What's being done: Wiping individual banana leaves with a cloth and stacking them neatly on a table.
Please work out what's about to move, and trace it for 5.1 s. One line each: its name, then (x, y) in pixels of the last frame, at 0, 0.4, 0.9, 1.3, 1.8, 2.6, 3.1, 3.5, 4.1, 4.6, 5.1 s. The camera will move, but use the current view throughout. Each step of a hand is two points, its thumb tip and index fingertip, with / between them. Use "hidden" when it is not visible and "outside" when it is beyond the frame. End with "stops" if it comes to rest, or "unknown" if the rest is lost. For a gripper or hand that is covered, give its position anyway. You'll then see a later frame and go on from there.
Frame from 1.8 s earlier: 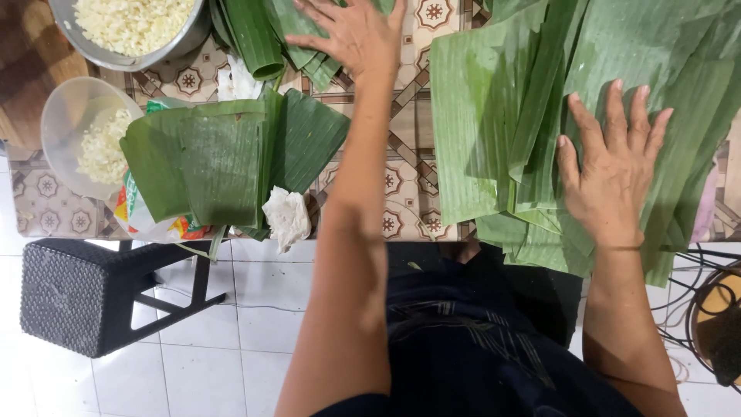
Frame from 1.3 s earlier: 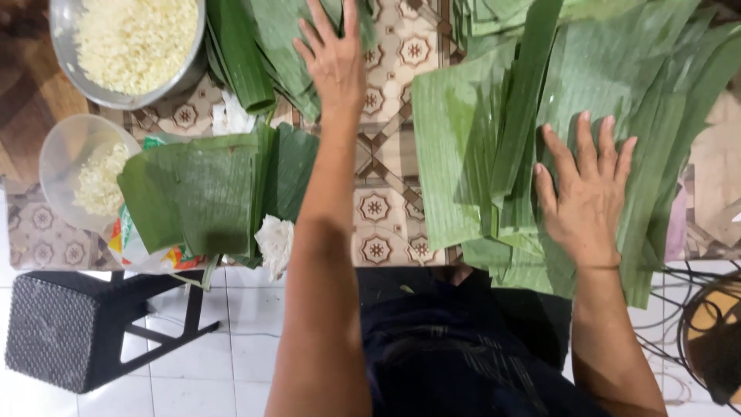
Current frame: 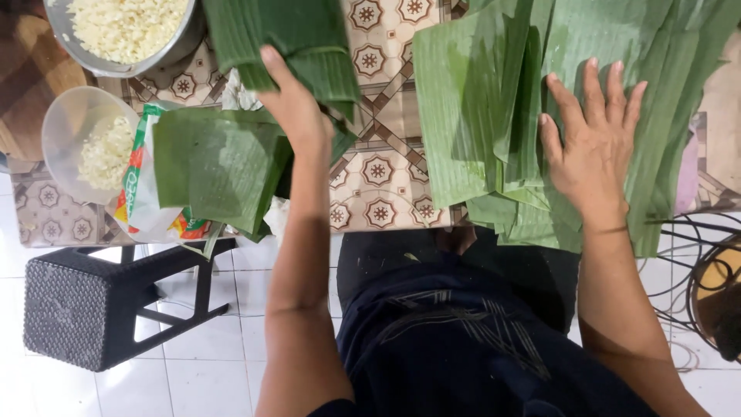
single banana leaf with a bright green stripe: (303, 72) (383, 114) (336, 83) (336, 83) (321, 52) (586, 84) (621, 88) (661, 79) (626, 76) (627, 64) (622, 58)
bunch of long banana leaves: (278, 25) (350, 39) (607, 81) (602, 78) (539, 29) stops
left hand: (266, 50)/(257, 80) (369, 95)/(386, 85) (610, 193)/(626, 141) (620, 238)/(635, 149) (367, 120)/(306, 80) (525, 127)/(531, 91) (563, 131)/(573, 127) (567, 120)/(547, 147) outside outside outside
right hand: (543, 113)/(550, 76) (541, 116)/(552, 76) outside (678, 117)/(725, 71) (600, 120)/(618, 70) (595, 106)/(612, 62) (604, 131)/(653, 69) (634, 124)/outside (584, 93)/(631, 70) (575, 101)/(631, 66) (574, 103)/(625, 68)

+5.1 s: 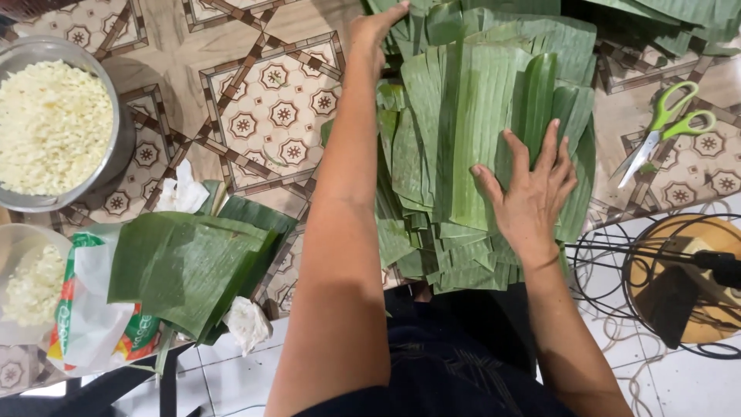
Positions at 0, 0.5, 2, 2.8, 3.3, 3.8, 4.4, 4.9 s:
pink cloth: hidden hidden hidden (607, 217) (607, 217) (608, 224) (603, 210) (584, 178)
single banana leaf with a bright green stripe: (500, 133) (499, 134) (517, 165) (530, 140) (538, 125) (526, 136) (504, 147) (516, 145)
stack of square-cut banana leaves: (434, 23) (442, 15) (249, 83) stops
left hand: (412, 6)/(374, 19) (401, 17)/(380, 20) (517, 262)/(522, 220) (515, 254)/(527, 215) (514, 261)/(509, 203) (517, 267)/(495, 227) (519, 267)/(525, 215) (526, 262)/(540, 220)
right hand: (477, 168)/(508, 134) (477, 167)/(507, 131) (556, 151)/(586, 123) (603, 358)/(568, 354) (624, 122)/(584, 123) (579, 178)/(583, 116) (582, 197)/(577, 207) unknown

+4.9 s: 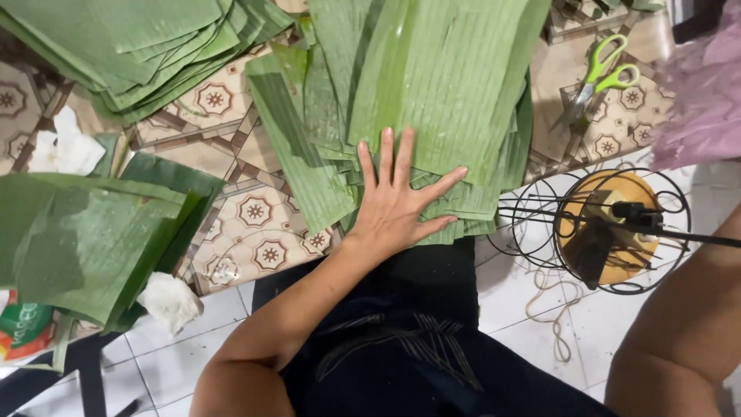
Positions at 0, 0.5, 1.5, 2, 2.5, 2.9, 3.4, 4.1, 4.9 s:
pink cloth: (510, 126) (487, 81) (445, 30) (412, 129) (464, 30) (418, 14) (454, 87) (543, 72) (591, 78)
single banana leaf with a bright green stripe: (442, 83) (406, 84) (423, 106) (436, 62) (428, 98) (426, 100) (417, 104) (439, 76) (434, 78)
left hand: (457, 215)/(468, 169) (452, 214)/(458, 170) (429, 208)/(433, 171) (432, 210)/(429, 177) (432, 215)/(437, 174) (433, 211)/(437, 171) (435, 212)/(438, 173) (446, 164)/(444, 97) (392, 127)/(372, 135)

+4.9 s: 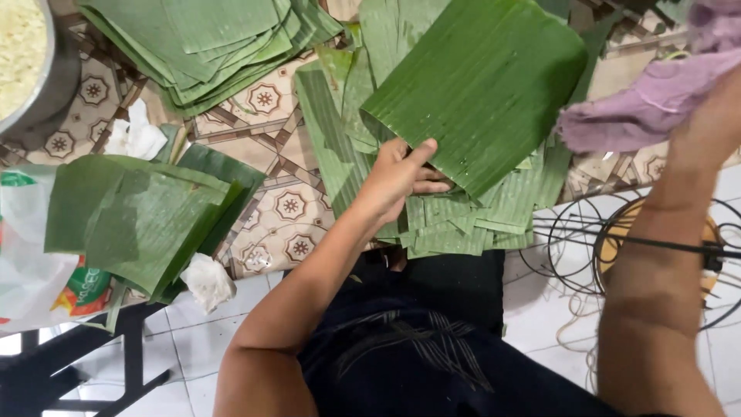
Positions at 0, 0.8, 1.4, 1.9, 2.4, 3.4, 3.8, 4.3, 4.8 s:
pink cloth: (648, 98) (520, 58) (522, 70) (572, 47) (554, 58) (560, 65) (638, 34) (448, 29) (441, 126)
single banana leaf with a bright green stripe: (477, 93) (443, 96) (439, 99) (450, 89) outside outside stops
left hand: (430, 139)/(410, 144) (417, 145)/(391, 167) (411, 140)/(399, 162) (420, 136)/(412, 154) outside (485, 196)/(487, 163) (474, 215)/(477, 178) (467, 220)/(465, 173) (470, 213)/(464, 179)
right hand: outside (480, 73)/(479, 80) outside/(532, 10) (594, 37)/(593, 30) (555, 60)/(559, 52) (549, 83)/(550, 69) (630, 27)/outside (430, 31)/(414, 19) (444, 121)/(423, 111)

